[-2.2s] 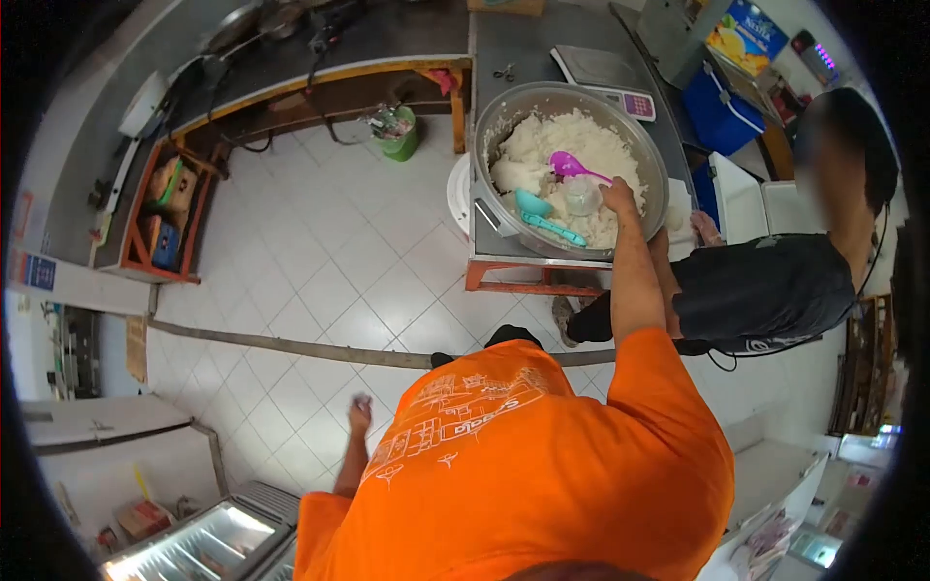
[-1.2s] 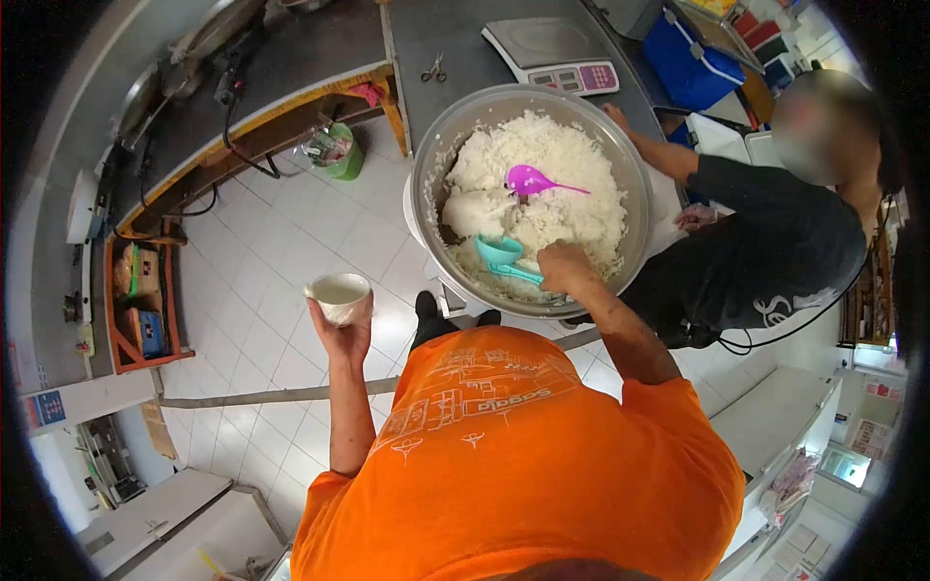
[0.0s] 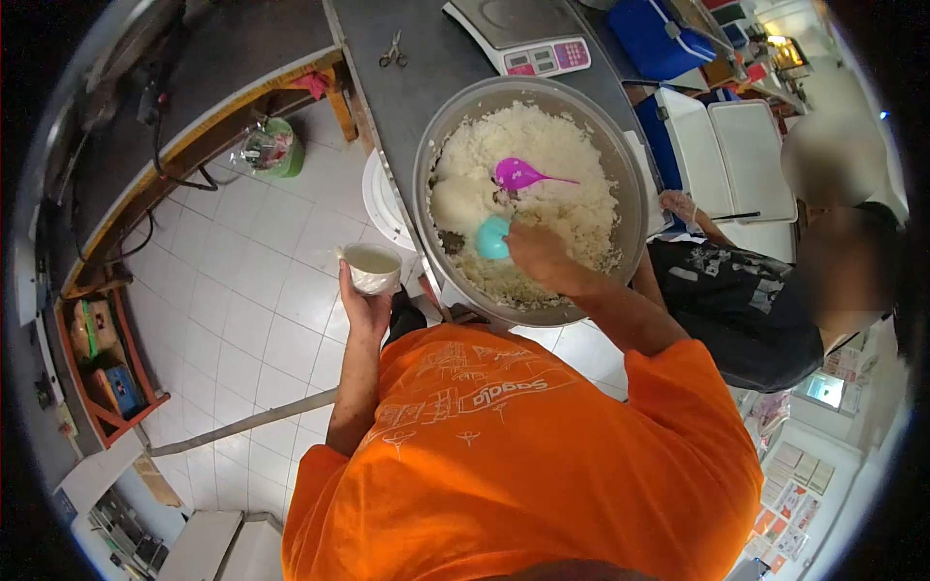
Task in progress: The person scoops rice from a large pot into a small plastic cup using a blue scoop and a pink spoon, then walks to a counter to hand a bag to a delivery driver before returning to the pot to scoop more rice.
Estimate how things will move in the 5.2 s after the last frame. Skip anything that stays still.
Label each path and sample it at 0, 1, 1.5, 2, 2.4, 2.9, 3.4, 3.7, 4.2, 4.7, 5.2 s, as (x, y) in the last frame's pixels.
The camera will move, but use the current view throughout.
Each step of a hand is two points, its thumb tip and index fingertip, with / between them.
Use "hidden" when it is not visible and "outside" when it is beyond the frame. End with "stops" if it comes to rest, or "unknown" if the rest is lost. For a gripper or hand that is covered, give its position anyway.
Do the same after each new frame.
small plastic cup: (371, 269) (375, 251) (394, 211) (424, 218) (426, 216) (385, 240) (419, 210) (429, 215) (434, 190) (452, 204) (453, 187)
light blue scoop: (496, 238) (466, 228) (516, 233) (496, 248) (499, 244) (503, 199) (524, 142) (475, 185) (528, 132) (469, 196) (566, 150)
left hand: (339, 261)/(362, 246) (339, 249)/(360, 229) (364, 215)/(375, 191) (418, 225)/(393, 198) (428, 226)/(389, 194) (379, 245)/(353, 221) (414, 208)/(385, 194) (432, 218)/(397, 200) (442, 191)/(419, 177) (458, 205)/(438, 188) (462, 185)/(437, 164)
right hand: (513, 243)/(519, 239) (489, 237)/(494, 235) (531, 239)/(544, 247) (509, 245)/(521, 265) (522, 241)/(530, 264) (532, 196)/(538, 197) (536, 149)/(533, 154) (499, 186)/(504, 191) (539, 130)/(543, 155) (478, 197)/(483, 223) (575, 150)/(580, 171)

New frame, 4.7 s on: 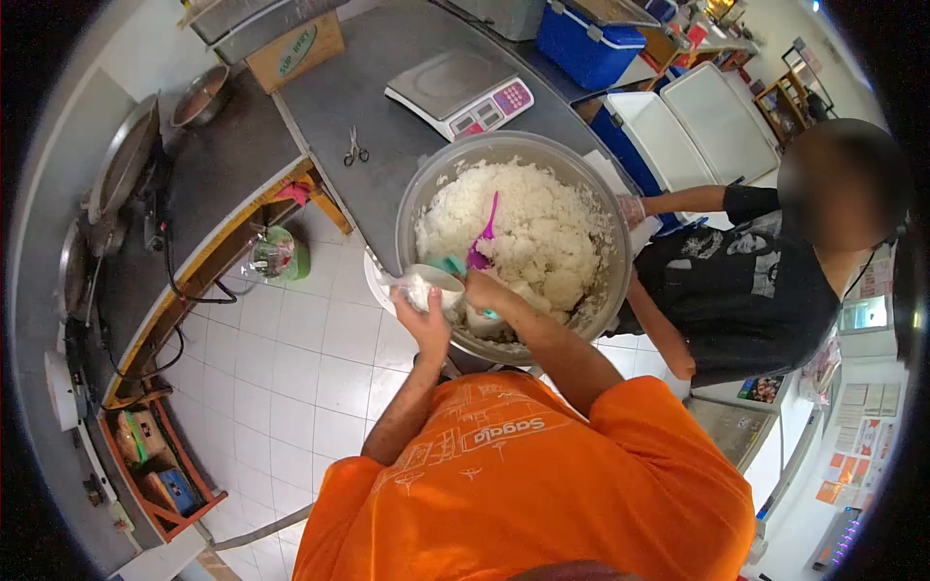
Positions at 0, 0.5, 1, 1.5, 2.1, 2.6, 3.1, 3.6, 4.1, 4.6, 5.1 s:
small plastic cup: (430, 288) (427, 271) (402, 308) (371, 369) (376, 339) (418, 287) (419, 289) (501, 259) (490, 255) (468, 263) (411, 262)
light blue scoop: (452, 270) (534, 195) (531, 251) (540, 212) (551, 214) stops
pink spoon: (481, 250) (481, 250) (481, 250) (481, 250) (465, 266) (465, 291) (473, 311) (522, 254) (539, 221) (514, 252) (486, 272)
left hand: (431, 290)/(411, 279) (429, 271)/(404, 258) (400, 316)/(375, 299) (361, 378)/(340, 371) (345, 348)/(357, 323) (401, 294)/(394, 280) (400, 295)/(391, 280) (477, 237)/(496, 240) (461, 246)/(488, 234) (446, 248)/(471, 239) (379, 256)/(402, 235)
right hand: (455, 272)/(468, 294) (538, 195)/(550, 212) (540, 256)/(550, 254) (541, 200)/(553, 194) (499, 244)/(500, 244) (484, 291)/(495, 285) (490, 317)/(497, 317) (550, 260)/(553, 250) (561, 247)/(557, 243) (533, 276)/(535, 280) (509, 274)/(513, 270)

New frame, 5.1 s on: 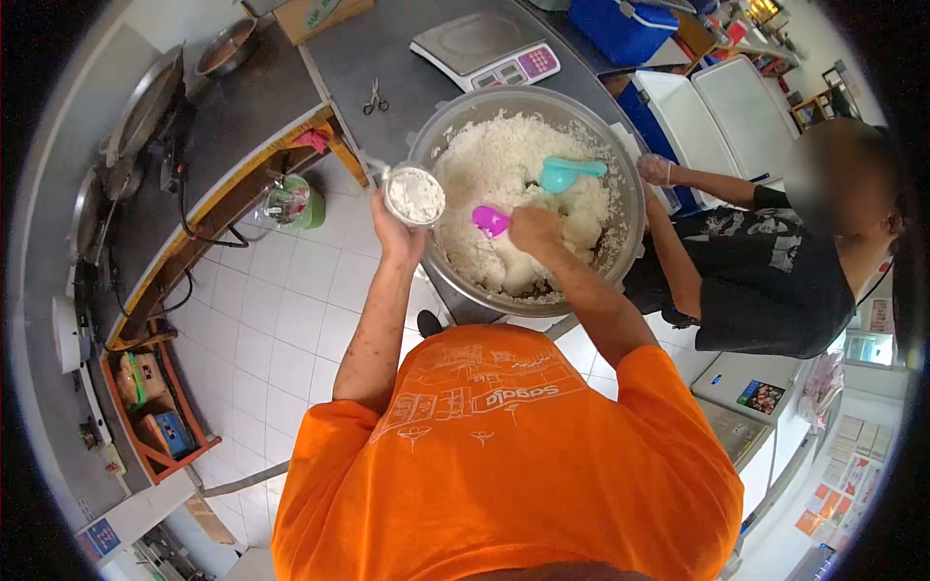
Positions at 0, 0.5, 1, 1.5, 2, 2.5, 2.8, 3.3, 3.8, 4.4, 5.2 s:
small plastic cup: (414, 198) (397, 226) (402, 230) (407, 234) (483, 208) (475, 209) (463, 203) (457, 202) (652, 134) (653, 158) (589, 194)
pink spoon: (491, 219) (490, 200) (455, 221) (472, 211) (508, 183) (483, 196) (508, 200) (473, 222) stops
left hand: (382, 188)/(407, 171) (363, 221)/(390, 199) unknown
right hand: (515, 225)/(520, 223) (506, 216)/(516, 215) (469, 230)/(476, 231) (492, 233)/(493, 233) (548, 223)/(546, 212) (526, 227)/(516, 238) (533, 232)/(530, 240) (530, 230)/(526, 220) (679, 142)/(653, 119) (640, 164)/(656, 156) (626, 196)/(608, 180)

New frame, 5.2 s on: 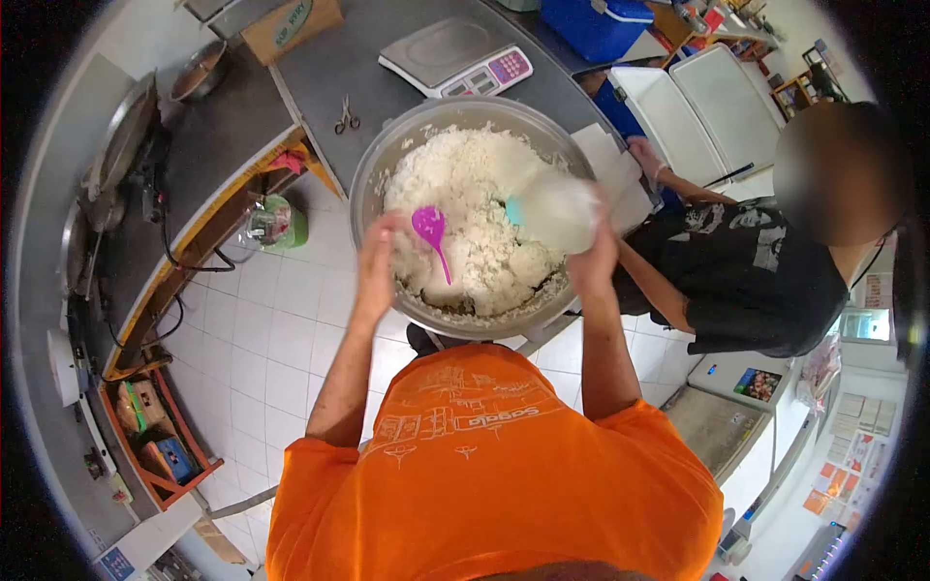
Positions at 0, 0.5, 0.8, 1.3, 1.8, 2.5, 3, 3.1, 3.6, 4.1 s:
small plastic cup: (559, 212) (316, 299) (325, 314) (398, 305) (367, 300) (395, 311) (407, 308) (406, 308) (417, 255) (455, 252)
pink spoon: (430, 228) (430, 228) (445, 227) (485, 282) (473, 288) (501, 280) (460, 305) (459, 302) (486, 256) (457, 248)
left hand: (383, 230)/(384, 208) (284, 301)/(315, 272) (292, 325)/(312, 295) (408, 320)/(383, 292) (370, 318)/(347, 285) (403, 332)/(374, 292) (412, 330)/(389, 289) (412, 331)/(388, 288) (403, 253)/(403, 237) (431, 238)/(462, 229)
right hand: (598, 213)/(580, 195) (440, 251)/(451, 245) (452, 235)/(457, 224) (509, 286)/(513, 283) (481, 298)/(490, 291) (528, 280)/(530, 279) (471, 306)/(476, 301) (470, 304)/(474, 298) (501, 258)/(500, 252) (508, 274)/(500, 253)

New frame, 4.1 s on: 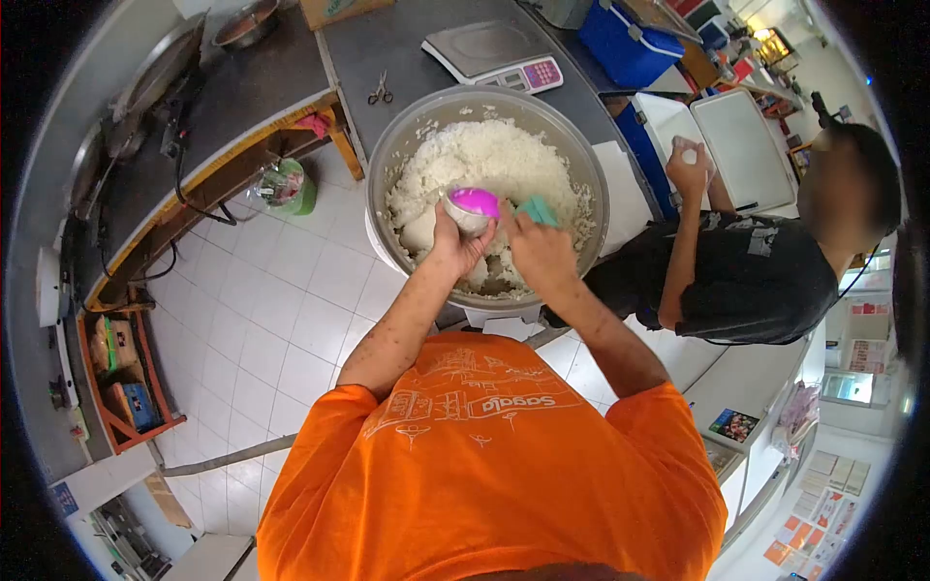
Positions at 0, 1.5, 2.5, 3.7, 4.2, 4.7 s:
small plastic cup: (469, 215) (408, 236) (470, 220) (472, 183) (657, 187) (624, 195)
pink spoon: (475, 203) (489, 268) (478, 199) (493, 267) stops
left hand: (449, 197)/(479, 196) (394, 235)/(391, 216) (445, 198)/(479, 203) (471, 169)/(499, 172) (506, 216)/(481, 197) (387, 353)/(370, 344)
right hand: (519, 235)/(514, 214) (510, 267)/(510, 260) (504, 225)/(503, 234) (518, 209)/(522, 192) (666, 184)/(654, 163) (611, 184)/(629, 178)

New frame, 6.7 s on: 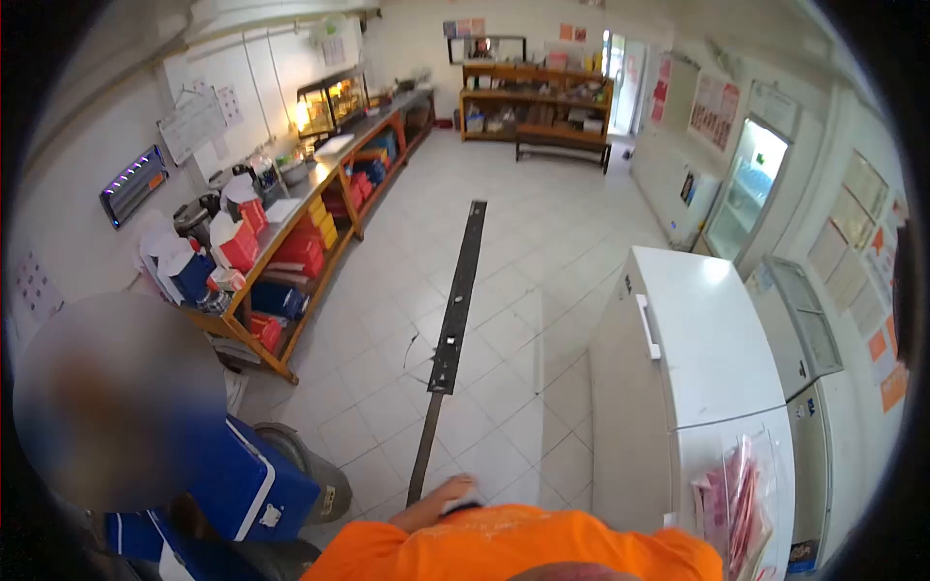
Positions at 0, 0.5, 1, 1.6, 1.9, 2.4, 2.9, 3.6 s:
clear plastic takeaway bag: hidden hidden hidden hidden (503, 59) (503, 59) (503, 59) (484, 60)
left hand: (475, 486)/(479, 484) (433, 354)/(430, 355) (481, 218)/(480, 222) (483, 152)/(483, 155) (479, 145)/(477, 149) (461, 132)/(460, 135) (490, 88)/(491, 91) (484, 95)/(484, 99)
right hand: (578, 499)/(578, 492) (550, 349)/(556, 356) (547, 122)/(547, 124) (518, 59)/(513, 60) (519, 66)/(515, 68) (509, 56)/(507, 58) (510, 55)/(513, 60) (487, 57)/(487, 60)

